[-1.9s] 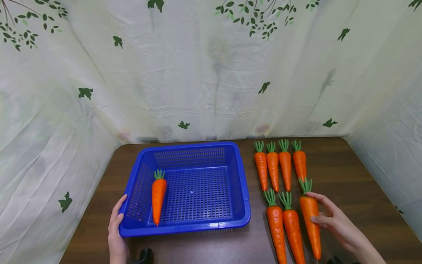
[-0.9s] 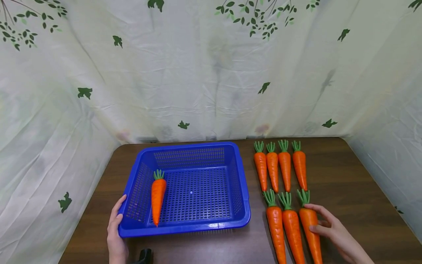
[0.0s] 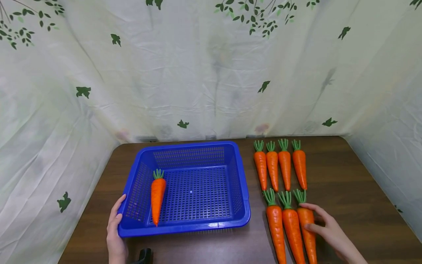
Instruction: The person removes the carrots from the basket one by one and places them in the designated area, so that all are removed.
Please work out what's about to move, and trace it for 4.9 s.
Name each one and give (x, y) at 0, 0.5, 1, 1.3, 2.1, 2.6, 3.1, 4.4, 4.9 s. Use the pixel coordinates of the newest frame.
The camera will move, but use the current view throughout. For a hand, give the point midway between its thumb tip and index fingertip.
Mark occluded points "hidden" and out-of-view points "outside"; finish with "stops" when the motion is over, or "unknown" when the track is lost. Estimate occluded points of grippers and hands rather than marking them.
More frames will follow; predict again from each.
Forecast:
right hand: (295, 214) (296, 211) (300, 205) (300, 199) (282, 185) (260, 180) (239, 177) (202, 181) (192, 175)

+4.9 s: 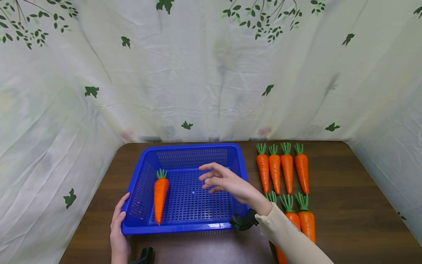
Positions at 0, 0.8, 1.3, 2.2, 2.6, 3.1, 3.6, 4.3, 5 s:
right hand: (196, 175) (182, 171) (177, 170) (168, 176) (163, 181) (161, 182) (157, 183) (152, 185) (153, 181)

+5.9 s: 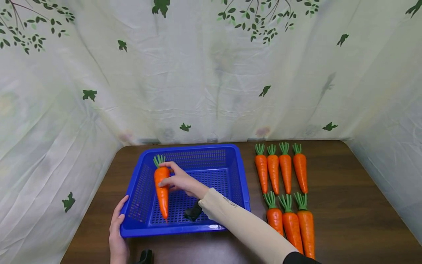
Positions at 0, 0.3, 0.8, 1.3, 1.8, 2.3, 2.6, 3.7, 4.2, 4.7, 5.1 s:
orange toy carrot: (162, 186) (166, 182) (171, 179) (173, 180) (181, 180) (190, 180) (197, 180) (219, 181) (228, 181) (239, 181) (250, 182)
right hand: (153, 175) (159, 170) (163, 168) (165, 166) (172, 165) (181, 165) (189, 164) (210, 164) (220, 163) (232, 165) (243, 165)

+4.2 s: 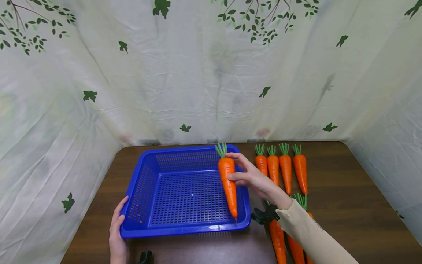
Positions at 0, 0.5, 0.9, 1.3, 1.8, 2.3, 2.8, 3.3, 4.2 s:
orange toy carrot: (228, 182) (240, 182) (250, 182) (259, 182) (269, 184) (278, 187) (288, 191) (300, 196) (316, 206)
right hand: (220, 164) (232, 166) (243, 166) (252, 166) (262, 168) (272, 171) (282, 174) (296, 179) (311, 190)

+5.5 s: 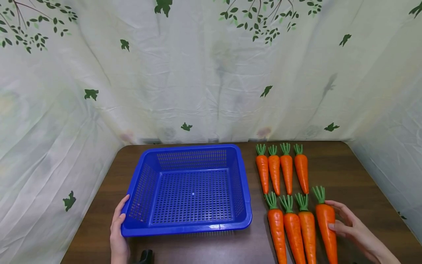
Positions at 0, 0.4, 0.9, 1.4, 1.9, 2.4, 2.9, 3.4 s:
right hand: (320, 210) (319, 218) (316, 218) (315, 217) (316, 216) (318, 214) (326, 202) (323, 190)

